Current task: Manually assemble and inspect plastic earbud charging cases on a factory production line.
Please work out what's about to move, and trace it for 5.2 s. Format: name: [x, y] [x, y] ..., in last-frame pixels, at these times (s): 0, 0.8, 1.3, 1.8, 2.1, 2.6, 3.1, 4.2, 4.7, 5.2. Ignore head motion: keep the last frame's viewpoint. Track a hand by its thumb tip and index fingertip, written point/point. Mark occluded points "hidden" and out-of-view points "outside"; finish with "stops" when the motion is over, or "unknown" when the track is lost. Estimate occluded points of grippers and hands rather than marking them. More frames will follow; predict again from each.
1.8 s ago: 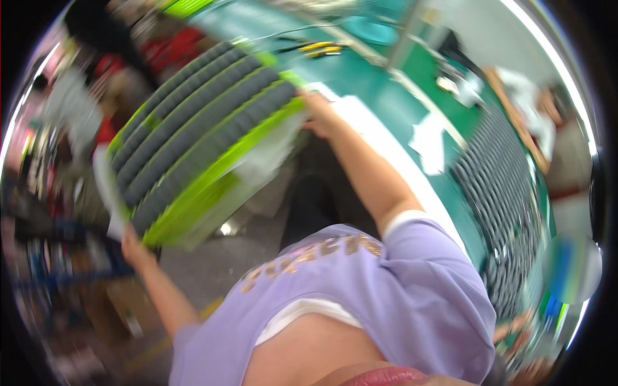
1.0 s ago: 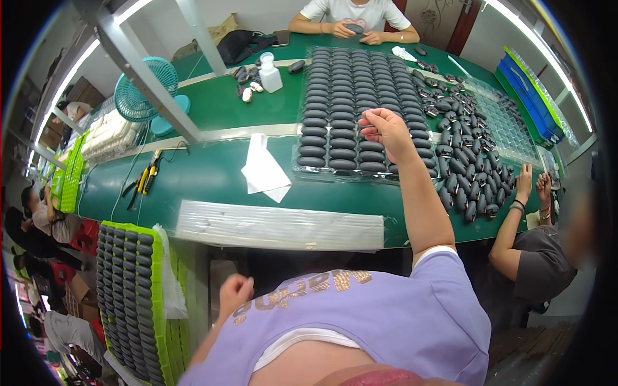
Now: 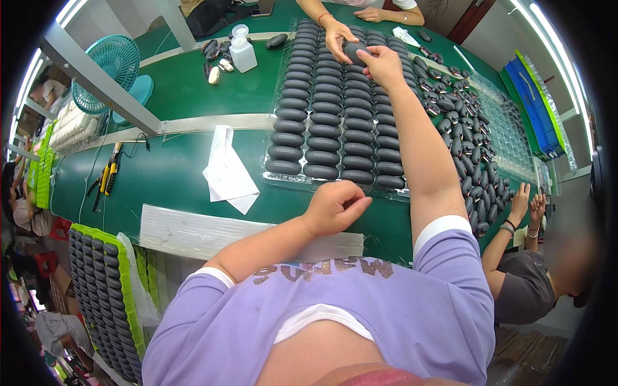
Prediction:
dark gray oval earbud charging case: [355, 53] [356, 174] [359, 181] [362, 180] [359, 174] [361, 153] [498, 344] [404, 154] [333, 163] [328, 176]
left hand: [367, 203]/[360, 203] [358, 184]/[360, 158] [361, 202]/[361, 162] [360, 196]/[358, 161] [356, 187]/[347, 148] [372, 155]/[359, 158] outside/[476, 298] [393, 167]/[343, 118] [333, 178]/[316, 141] [331, 188]/[318, 152]
right hand: [356, 53]/[364, 51] [368, 180]/[371, 162] [375, 172]/[366, 174] [383, 171]/[372, 176] [386, 172]/[381, 167] [377, 166]/[388, 161] [529, 371]/[524, 290] [455, 148]/[430, 157] [381, 142]/[362, 136] [343, 184]/[341, 168]

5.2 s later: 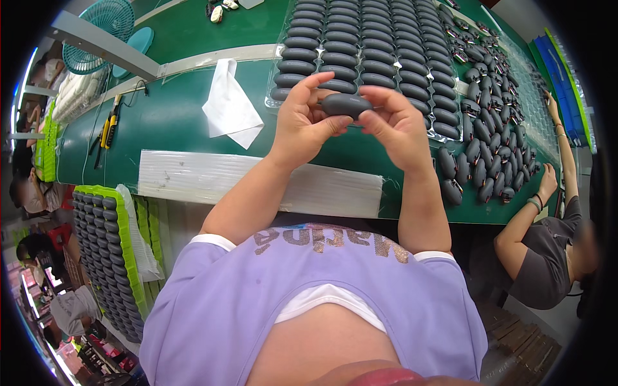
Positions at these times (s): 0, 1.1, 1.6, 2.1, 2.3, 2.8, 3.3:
dark gray oval earbud charging case: [346, 106] [350, 105] [333, 130] [94, 261] [95, 288] hidden hidden
left hand: [348, 120]/[333, 80] [350, 121]/[341, 85] [333, 149]/[333, 121] [94, 268]/[92, 265] [95, 290]/[95, 293] [103, 289]/[105, 288] [70, 319]/[64, 318]
right hand: [362, 115]/[360, 98] [358, 112]/[360, 108] [353, 131]/[343, 115] [344, 108]/[338, 108] [344, 102]/[339, 104] [353, 98]/[345, 102] [327, 111]/[320, 116]

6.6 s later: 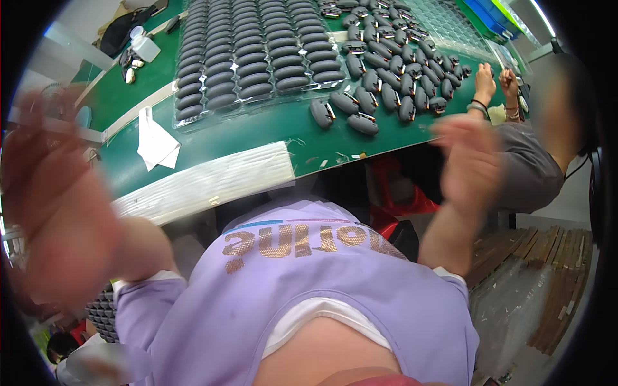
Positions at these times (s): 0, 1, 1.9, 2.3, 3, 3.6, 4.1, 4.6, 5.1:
dark gray earbud case insert with lid: hidden [252, 118] [261, 134] [257, 134] [259, 127] [273, 166] [245, 146] [231, 114] [238, 121]
left hand: [83, 155]/[104, 104] [249, 128]/[251, 122] [252, 147]/[254, 140] [250, 149]/[251, 141] [246, 137]/[245, 133] [259, 179]/[269, 163] [232, 158]/[241, 144] [227, 130]/[230, 113] [232, 135]/[236, 122]
right hand: [446, 145]/[447, 136] [257, 126]/[256, 111] [266, 97]/[262, 103] [251, 106]/[250, 113] [264, 94]/[262, 102] [205, 117]/[202, 110] [202, 117]/[201, 109] [259, 85]/[248, 89] [258, 56]/[254, 37]

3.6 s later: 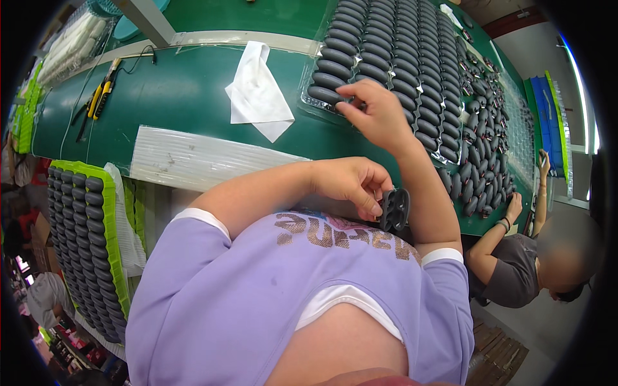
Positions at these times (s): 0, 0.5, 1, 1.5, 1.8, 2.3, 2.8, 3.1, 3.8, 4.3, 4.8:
dark gray earbud case insert with lid: [394, 209] [396, 186] [393, 139] [383, 142] [382, 142] [384, 160] [380, 156] [384, 156] [396, 167] stops
left hand: [376, 213]/[388, 202] [379, 188]/[390, 178] [382, 153]/[390, 135] [373, 153]/[376, 139] [374, 155]/[378, 138] [370, 168]/[373, 153] [371, 161]/[370, 147] [372, 166]/[377, 151] [379, 179]/[391, 157] stops
right hand: [344, 105]/[343, 94] [331, 97]/[332, 87] [436, 141]/[419, 129] [479, 146]/[480, 120] [474, 285]/[482, 271] [392, 167]/[393, 150] [382, 175]/[392, 149] [402, 158]/[393, 146] [422, 169]/[413, 153] stops

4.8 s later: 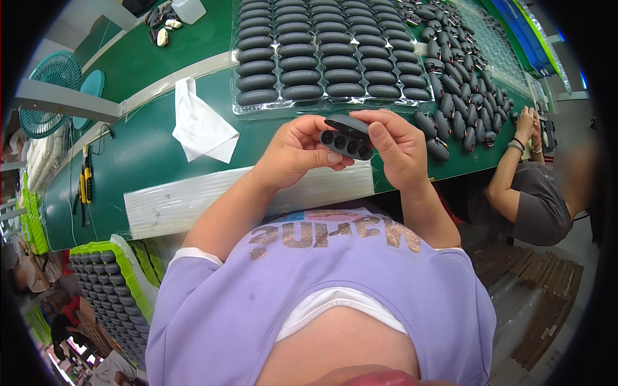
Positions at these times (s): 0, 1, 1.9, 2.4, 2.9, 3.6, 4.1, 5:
dark gray earbud case insert with lid: [348, 137] [328, 138] [328, 143] [327, 144] [330, 145] [338, 152] [340, 142] [333, 116]
left hand: [338, 155]/[341, 133] [325, 147]/[323, 131] [325, 151]/[320, 137] [323, 148]/[319, 137] [323, 151]/[320, 137] [326, 155]/[324, 142] [329, 151]/[327, 138] [325, 136]/[320, 115]
right hand: [372, 126]/[356, 115] [373, 162]/[377, 141] [361, 167]/[368, 148] [360, 165]/[368, 148] [360, 165]/[367, 150] [338, 173]/[343, 141] [339, 156]/[344, 129] [353, 93]/[329, 91]

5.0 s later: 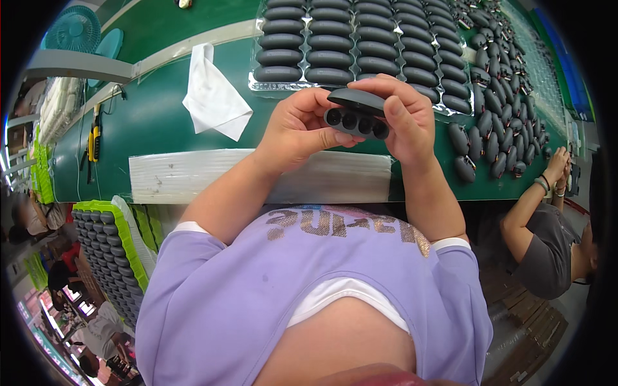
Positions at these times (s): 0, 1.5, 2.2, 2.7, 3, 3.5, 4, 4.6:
dark gray earbud case insert with lid: [358, 114] [349, 104] [351, 102] [340, 120] [343, 97] [356, 100] [365, 80] [355, 81]
left hand: [345, 134]/[345, 110] [339, 117]/[340, 106] [335, 111]/[339, 104] [322, 98]/[337, 96] [331, 95]/[329, 75] [329, 95]/[334, 83] [273, 78]/[273, 71] [282, 84]/[269, 75]
right hand: [387, 93]/[359, 84] [352, 116]/[353, 87] [355, 114]/[355, 85] [352, 129]/[345, 97] [338, 131]/[345, 67] [349, 133]/[356, 67] [356, 112]/[366, 53] [347, 108]/[355, 52]

